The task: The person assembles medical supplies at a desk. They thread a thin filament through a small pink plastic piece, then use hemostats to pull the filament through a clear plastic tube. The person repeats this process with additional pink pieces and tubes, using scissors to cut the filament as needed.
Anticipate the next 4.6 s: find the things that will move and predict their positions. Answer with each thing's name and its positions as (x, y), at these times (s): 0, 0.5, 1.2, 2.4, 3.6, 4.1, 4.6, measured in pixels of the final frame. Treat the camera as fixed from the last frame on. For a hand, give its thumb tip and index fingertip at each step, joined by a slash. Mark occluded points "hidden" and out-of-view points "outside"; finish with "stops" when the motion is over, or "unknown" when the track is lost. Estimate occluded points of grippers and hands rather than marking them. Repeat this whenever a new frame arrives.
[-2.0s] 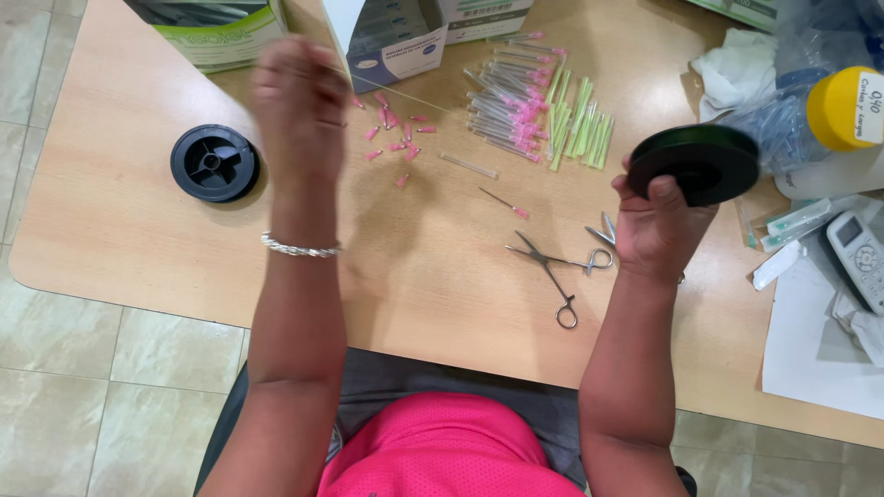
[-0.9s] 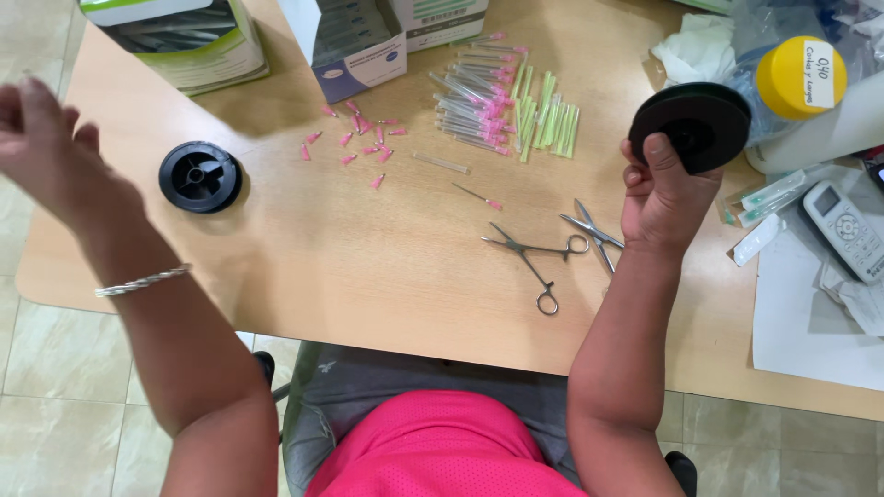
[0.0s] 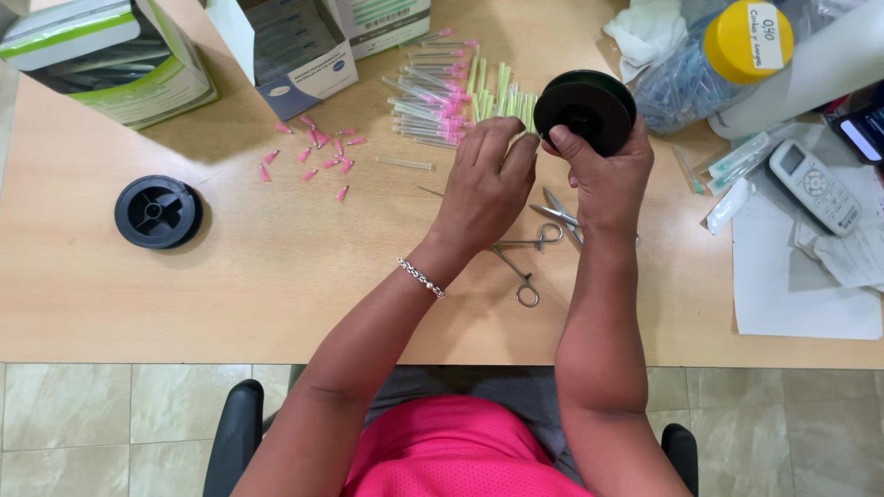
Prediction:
black spool of green filament: (584, 115) (559, 119) (555, 114) (567, 142) stops
steel scissors: (570, 221) (570, 221) (570, 221) (579, 226) (594, 245) (571, 242) (582, 212)
left hand: (535, 144)/(534, 140) (501, 134)/(488, 139) (514, 157)/(512, 151) (536, 179)/(527, 185) (535, 177)/(528, 184) (537, 180)/(529, 184) (541, 174)/(536, 176)
right hand: (553, 124)/(587, 114) (527, 131)/(562, 114) (529, 131)/(557, 101) (592, 264)/(601, 223) (626, 281)/(629, 266) (577, 264)/(572, 280) (562, 263)/(576, 256)

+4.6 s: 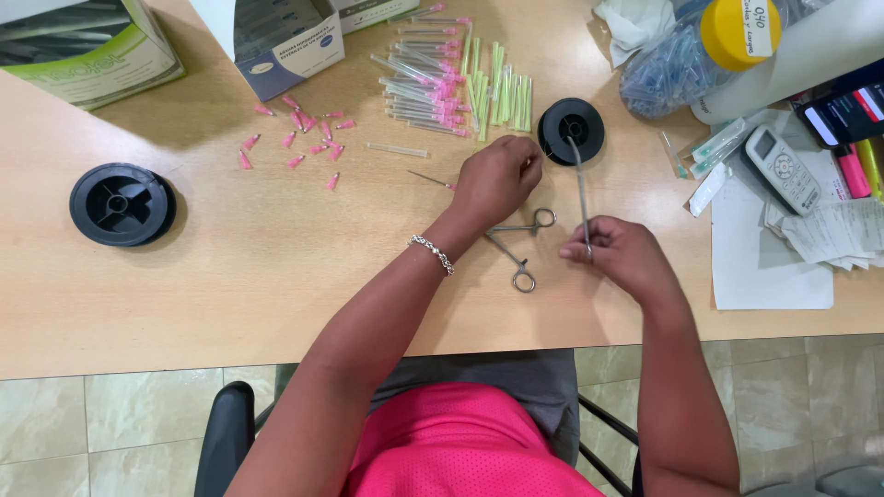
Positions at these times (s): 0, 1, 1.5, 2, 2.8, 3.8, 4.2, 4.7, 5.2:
steel scissors: (583, 200) (543, 228) stops
thin yellow-green filament: hidden (461, 142) (544, 139) (497, 152) (445, 160) (441, 165) (417, 172) (432, 160) (423, 167)
needle with pink plastic hub: (435, 181) (435, 181) (422, 152) (409, 122) (404, 116) (403, 115) (382, 107) stops
left hand: (539, 161)/(533, 163) (466, 144)/(463, 135) (447, 195)/(441, 190) (412, 128)/(405, 94) (405, 117)/(402, 93) (405, 117)/(403, 93) (384, 110)/(378, 86) (393, 112)/(381, 77) (385, 106)/(362, 68)
right hand: (558, 251)/(570, 243) (463, 152)/(464, 127) (569, 104)/(566, 100) (531, 112)/(530, 111) (467, 162)/(462, 164) (441, 164)/(458, 160) (430, 178)/(454, 152) (437, 163)/(444, 159) (434, 188)/(443, 154)

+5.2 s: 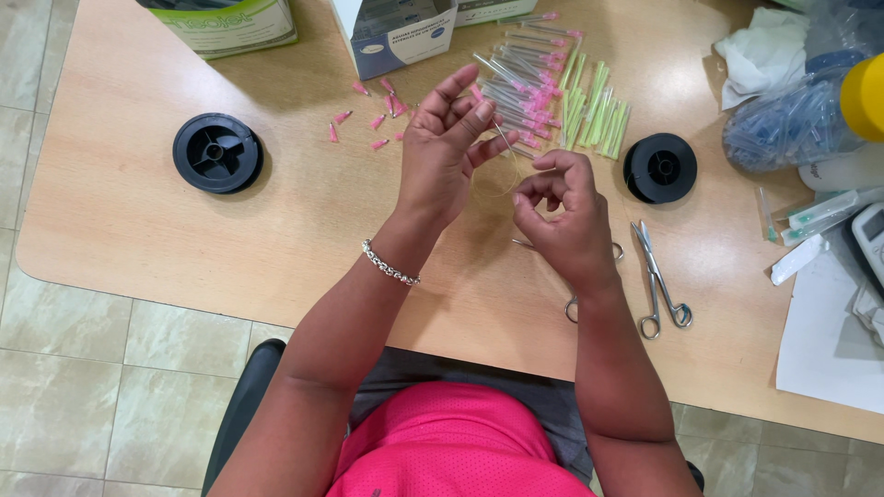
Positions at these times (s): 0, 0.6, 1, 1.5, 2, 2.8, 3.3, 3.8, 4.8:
thin yellow-green filament: (514, 177) (513, 190) (519, 187) (564, 157) (674, 147) (589, 161) (607, 188) (626, 186) (616, 163)
needle with pink plastic hub: (488, 110) (481, 105) (495, 111) (556, 187) (554, 185) (554, 188) (554, 192) (559, 195) (560, 195)
left hand: (492, 110)/(477, 68) (486, 107)/(469, 68) (501, 118)/(483, 78) (560, 187)/(563, 161) (557, 193)/(561, 165) (557, 194)/(561, 169) (558, 199)/(563, 175) (557, 204)/(565, 183) (559, 205)/(568, 183)
right hand: (518, 200)/(538, 169) (516, 187)/(545, 168) (527, 184)/(552, 183) (558, 168)/(572, 147) (813, 164)/(797, 158) (628, 147)/(631, 149) (562, 175)/(570, 162) (574, 164)/(581, 157) (662, 138)/(663, 134)

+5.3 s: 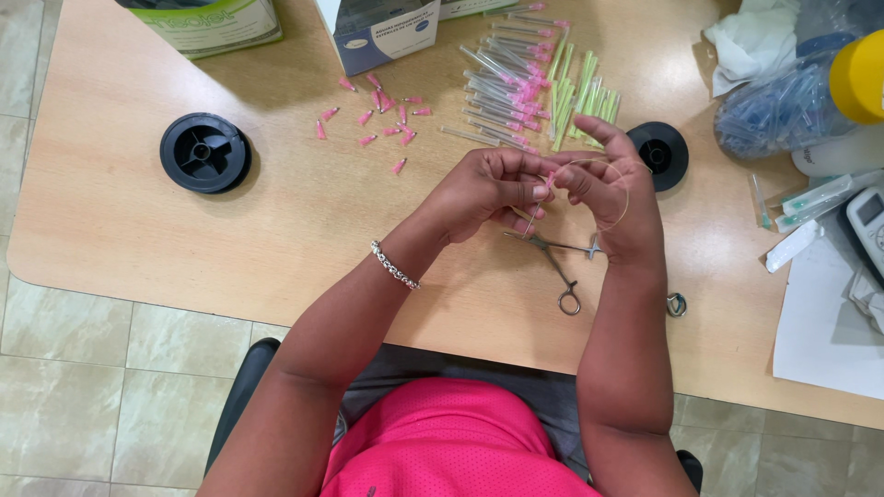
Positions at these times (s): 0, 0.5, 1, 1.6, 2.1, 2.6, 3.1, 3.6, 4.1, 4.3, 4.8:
steel hemostat clamp: (557, 257) (557, 257) (557, 257) (550, 260) (549, 268) (559, 252) (505, 176) (522, 163) stops
thin yellow-green filament: (619, 200) (626, 188) (614, 192) (492, 118) (489, 113) (476, 108) (445, 78) (474, 87) (476, 89) (471, 87) (467, 84)
needle with pink plastic hub: (544, 189) (548, 189) (541, 178) (526, 142) (537, 135) (532, 124) (500, 93) (527, 116) (530, 116) (527, 116) (522, 116)
left hand: (546, 193)/(555, 171) (549, 196)/(558, 174) (542, 180)/(547, 164) (510, 136)/(510, 121) (517, 141)/(514, 123) (513, 130)/(508, 115) (482, 104)/(478, 93) (510, 124)/(503, 111) (507, 118)/(511, 114) stops
right hand: (554, 169)/(582, 119) (562, 163)/(582, 148) (570, 154)/(570, 142) (569, 291)/(574, 245) (574, 303)/(576, 262) (554, 290)/(578, 265) (486, 227)/(491, 205) (498, 216)/(501, 206) (498, 215)/(503, 210) stops

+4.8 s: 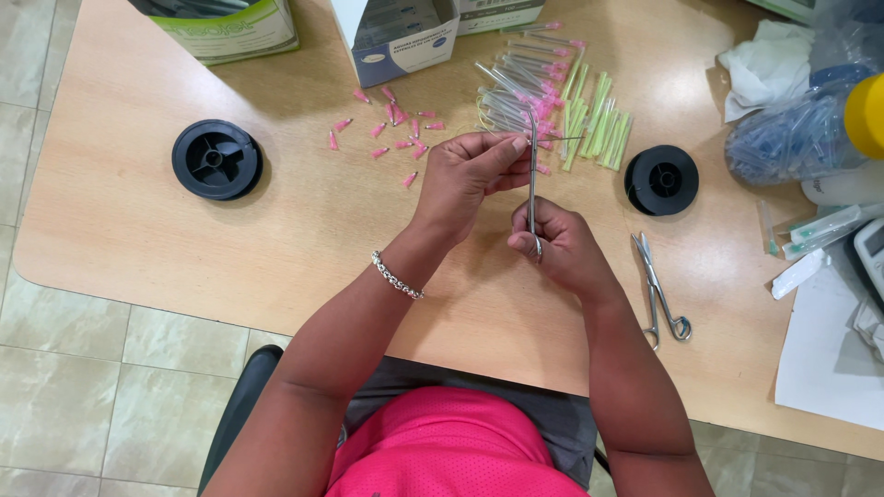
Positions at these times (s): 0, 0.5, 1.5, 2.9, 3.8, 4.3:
steel hemostat clamp: (533, 186) (529, 193) (519, 194) (522, 240) (535, 261) (535, 261)
thin yellow-green filament: (483, 105) (481, 105) (472, 103) (471, 72) (555, 169) (626, 178)
needle with pink plastic hub: (537, 138) (534, 142) (529, 147) (501, 119) (562, 190) (381, 63)
left hand: (521, 142)/(523, 139) (514, 140)/(519, 148) (512, 140)/(512, 152) (489, 114)/(495, 123) (558, 187)/(554, 193) (371, 61)/(378, 62)
right hand: (508, 238)/(513, 235) (501, 227)/(518, 236) (494, 224)/(508, 240) (545, 286)/(547, 216) (605, 189)/(607, 193) (771, 172)/(769, 186)

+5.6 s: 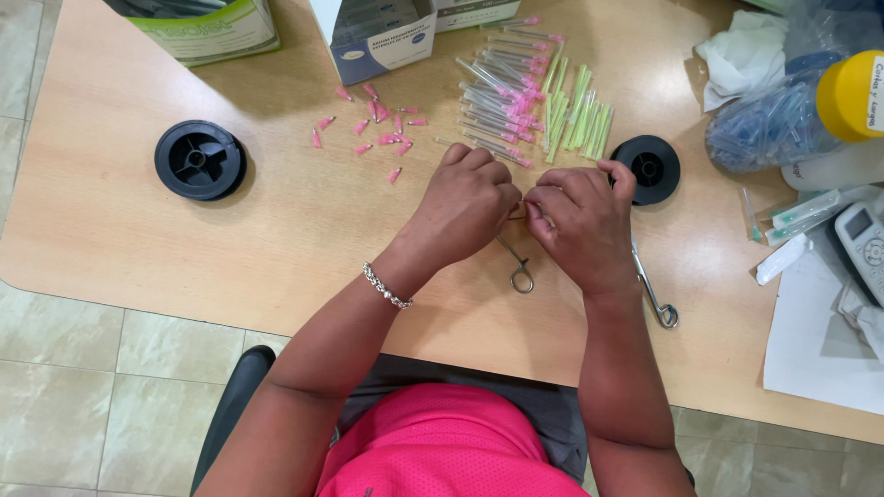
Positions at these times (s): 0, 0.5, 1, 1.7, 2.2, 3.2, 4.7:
steel hemostat clamp: (511, 251) (511, 251) (511, 251) (511, 251) (511, 251) (495, 234) (520, 207)
thin yellow-green filament: (526, 202) (543, 191) (542, 201) (540, 199) (541, 199) (476, 108) (489, 128)
left hand: (516, 197)/(501, 203) (532, 199)/(529, 188) (537, 214)/(535, 201) (535, 214)/(534, 203) (536, 216)/(535, 204) (478, 126)/(474, 119) (481, 128)/(479, 120)
right hand: (532, 199)/(535, 197) (559, 182)/(552, 178) (557, 178)/(549, 185) (548, 185)/(548, 196) (552, 180)/(549, 191) (531, 279)/(529, 221) (530, 274)/(514, 232)

